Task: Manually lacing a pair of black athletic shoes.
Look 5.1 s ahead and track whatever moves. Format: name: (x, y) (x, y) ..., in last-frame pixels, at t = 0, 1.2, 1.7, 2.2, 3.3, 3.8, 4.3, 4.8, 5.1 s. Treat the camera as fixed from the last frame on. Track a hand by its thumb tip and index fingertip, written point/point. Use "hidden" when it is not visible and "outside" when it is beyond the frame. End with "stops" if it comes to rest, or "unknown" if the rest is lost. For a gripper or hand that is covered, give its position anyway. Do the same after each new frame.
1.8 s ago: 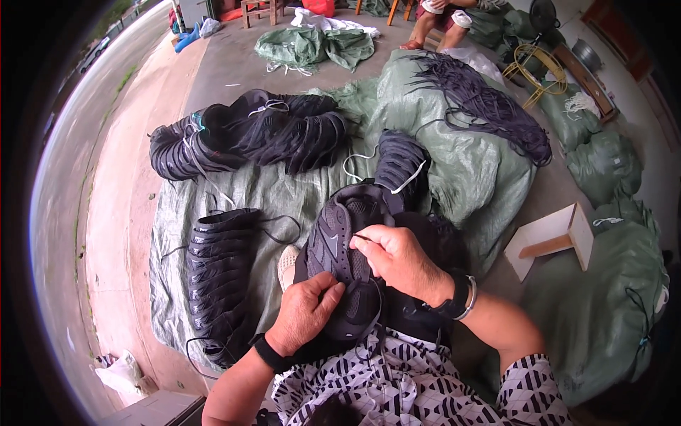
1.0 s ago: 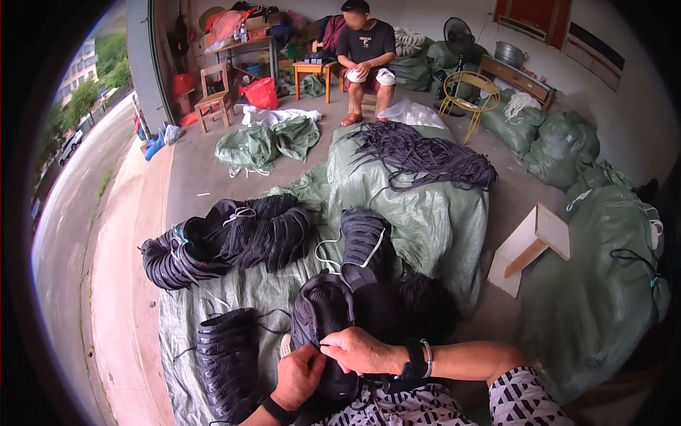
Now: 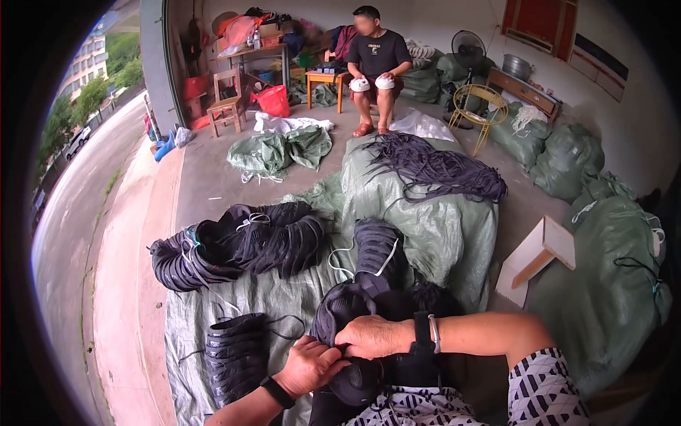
black athletic shoe upper: (349, 339) (349, 336) (353, 347) (358, 350) (353, 348) (352, 340) stops
dark flat shoelace: (340, 350) (360, 281) (369, 296) (375, 304) (501, 227) (426, 301) (374, 341) (368, 349) (373, 348)
left hand: (346, 365)/(336, 360) (354, 332)/(344, 309) (357, 275)/(371, 278) (368, 289)/(371, 286) (415, 318)/(419, 297) (388, 331)/(387, 340) (329, 350)/(325, 345) (335, 369)/(335, 362) (333, 367)/(336, 359)
right hand: (351, 355)/(347, 349) (376, 241)/(382, 236) (385, 243)/(374, 261) (358, 260)/(338, 271) (623, 61)/(617, 52) (526, 134)/(518, 138) (393, 327)/(397, 334) (389, 357)/(390, 357) (394, 356)/(391, 351)

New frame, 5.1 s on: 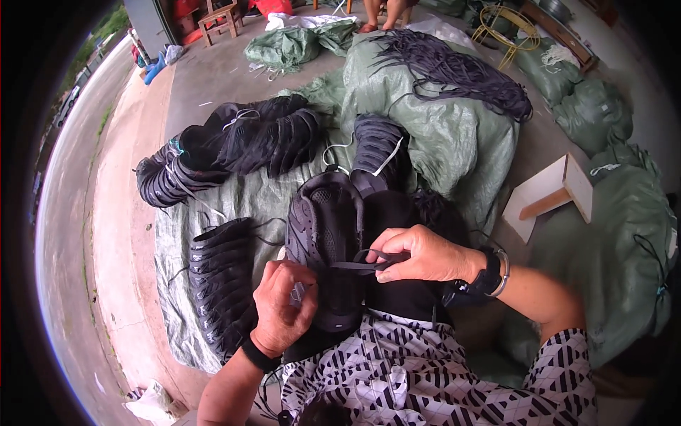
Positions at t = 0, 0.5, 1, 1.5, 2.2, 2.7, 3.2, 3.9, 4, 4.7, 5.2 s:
dark flat shoelace: (356, 265) (356, 262) (358, 274) (350, 266) (339, 226) (342, 212) (379, 239) (315, 266) (316, 266) (334, 261) (334, 264)
left hand: (306, 287)/(307, 277) (329, 279)/(322, 268) (311, 284)/(318, 274) (306, 279)/(308, 265) (345, 321)/(342, 308) (304, 258)/(304, 250) (254, 216)/(270, 229) (121, 270)/(127, 274) (133, 261)/(141, 267) (286, 263)/(291, 267) (293, 261)/(299, 277)
right hand: (381, 278)/(379, 271) (386, 255)/(380, 248) (381, 282)/(391, 290) (377, 268)/(376, 267) (331, 167)/(327, 170) (362, 176)/(336, 163) (446, 196)/(428, 181) (501, 213)/(500, 213) (490, 208)/(487, 206) (371, 258)/(374, 258) (366, 261)/(376, 262)

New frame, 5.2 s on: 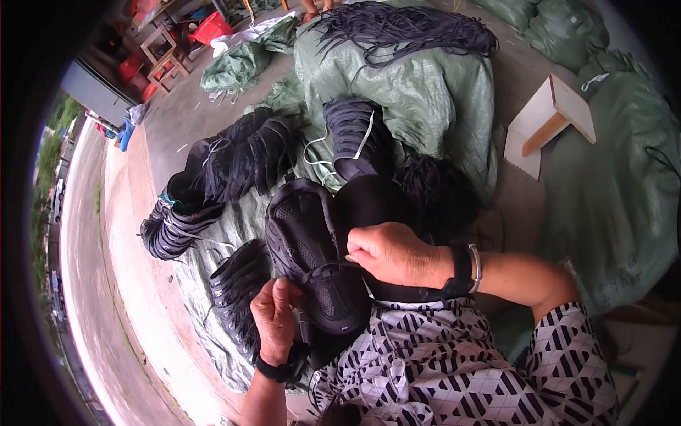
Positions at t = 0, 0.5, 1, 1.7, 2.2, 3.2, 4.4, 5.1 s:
dark flat shoelace: (323, 269) (324, 276) (317, 277) (323, 272) (328, 270) (323, 257) (272, 245) (318, 270)
left hand: (283, 279)/(297, 290) (276, 274)/(288, 283) (291, 283)/(298, 292) (299, 276)/(304, 288) (306, 272)/(304, 278) (305, 243)/(306, 244) (207, 236)/(215, 240) (217, 268)/(220, 260)
right hand: (353, 258)/(364, 256) (354, 260)/(358, 262) (356, 268)/(357, 263) (355, 260)/(353, 257) (355, 264)/(358, 258) (355, 263)/(349, 256) (317, 266)/(328, 278) (440, 154)/(428, 166)

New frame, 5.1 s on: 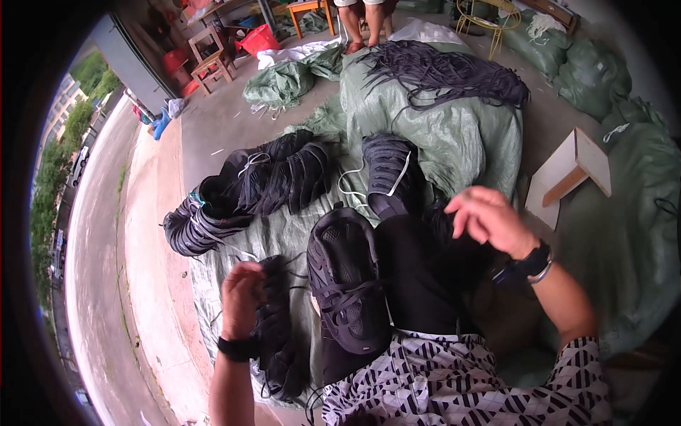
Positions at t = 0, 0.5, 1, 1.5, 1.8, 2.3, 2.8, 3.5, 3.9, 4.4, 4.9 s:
dark flat shoelace: (351, 293) (355, 297) (353, 293) (363, 281) (369, 279) (355, 293) (367, 290) (348, 288) stops
left hand: (249, 275)/(254, 269) (312, 297)/(314, 293) (306, 292)/(308, 288) (322, 287)/(326, 287) (326, 293)/(325, 292) (324, 305)/(313, 303) (327, 303)/(317, 302) (242, 260)/(243, 257) (214, 253)/(223, 252) (339, 299)/(339, 290) (335, 302)/(340, 302)
right hand: (472, 204)/(460, 213) (439, 330)/(425, 325) (420, 272)/(413, 268) (409, 239)/(402, 240) (451, 220)/(443, 221) (402, 324)/(401, 315) (421, 290)/(418, 280) (407, 297)/(401, 293) (390, 252)/(384, 251) (353, 259)/(362, 251) (354, 264)/(361, 259)

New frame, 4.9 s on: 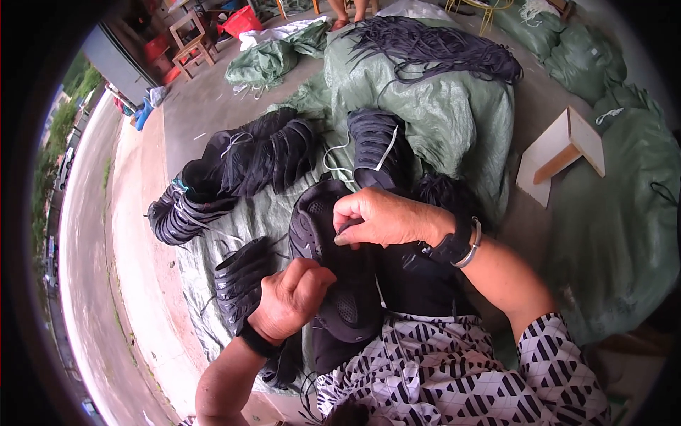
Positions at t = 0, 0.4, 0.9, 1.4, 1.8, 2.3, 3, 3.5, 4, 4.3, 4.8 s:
black athletic shoe upper: (335, 261) (334, 260) (334, 256) (334, 256) (333, 254) (334, 257) (324, 250) (323, 247) (331, 254) (335, 256) (337, 257)
dark flat shoelace: (340, 266) (347, 262) (346, 263) (343, 272) (342, 271) (346, 278) (352, 231) (331, 267) (332, 264) (338, 277) (329, 272)
left hand: (323, 283)/(328, 282) (327, 284)/(319, 282) (280, 280)/(280, 272) (286, 303)/(291, 303) (346, 304)/(347, 296) (375, 311)/(378, 304) (306, 264)/(340, 252) (290, 258)/(328, 223) (316, 264)/(320, 262) (315, 279)/(318, 281) (318, 273)/(320, 280)
right hand: (341, 241)/(348, 235) (381, 230)/(376, 228) (433, 212)/(436, 215) (380, 261)/(389, 258) (375, 262)/(379, 257) (378, 259)/(386, 255) (342, 173)/(341, 185) (331, 288)/(330, 282) (348, 264)/(347, 262) (356, 270)/(358, 263) (334, 258)/(330, 259)

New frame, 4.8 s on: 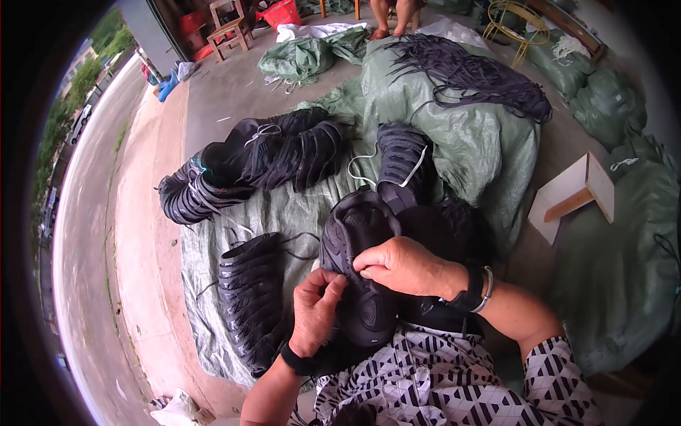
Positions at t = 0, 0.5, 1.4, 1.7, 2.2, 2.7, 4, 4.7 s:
dark flat shoelace: (356, 281) (354, 282) (366, 289) (373, 283) (362, 270) (391, 269) (380, 267) (368, 278)
left hand: (345, 280)/(344, 287) (336, 282)/(343, 245) (391, 284)/(393, 263) (400, 270)/(399, 272) (177, 242)/(183, 235) (362, 288)/(360, 281) (341, 269)/(326, 283) (337, 273)/(326, 272)
right hand: (365, 268)/(359, 268) (362, 273)/(357, 271) (389, 273)/(397, 265) (404, 252)/(396, 247) (541, 192)/(543, 199) (443, 247)/(435, 247) (462, 232)/(458, 227) (404, 297)/(406, 300)

